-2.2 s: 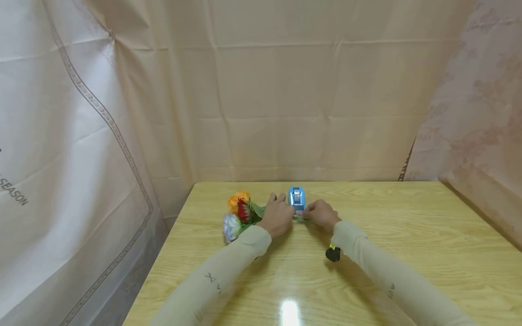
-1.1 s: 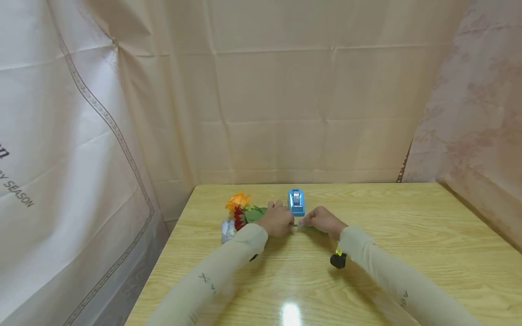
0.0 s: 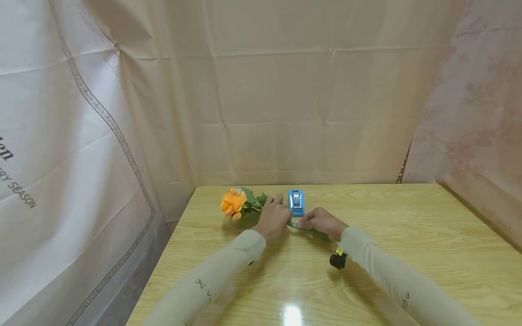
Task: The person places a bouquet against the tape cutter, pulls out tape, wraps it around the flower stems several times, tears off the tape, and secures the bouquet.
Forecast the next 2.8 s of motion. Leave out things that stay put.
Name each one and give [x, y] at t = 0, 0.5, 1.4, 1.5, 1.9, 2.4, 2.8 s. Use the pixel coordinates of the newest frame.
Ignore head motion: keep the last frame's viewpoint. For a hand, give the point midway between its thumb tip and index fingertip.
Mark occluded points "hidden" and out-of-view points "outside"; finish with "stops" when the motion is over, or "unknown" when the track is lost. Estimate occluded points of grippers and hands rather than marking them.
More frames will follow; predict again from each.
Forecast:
bouquet of artificial flowers: [259, 207] [261, 201] [269, 192] [269, 193] [278, 196] [294, 190] [306, 189]
right hand: [299, 226] [296, 227] [295, 230] [295, 230] [299, 228] [309, 220] [319, 219]

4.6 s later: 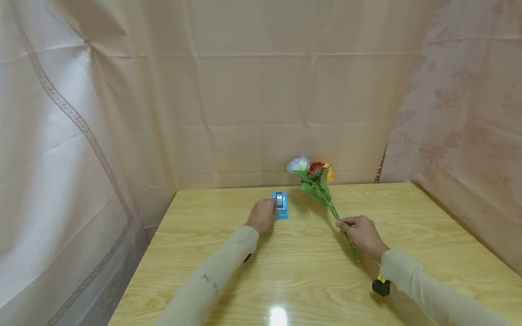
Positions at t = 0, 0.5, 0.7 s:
left hand: [279, 212] [271, 213] [266, 211]

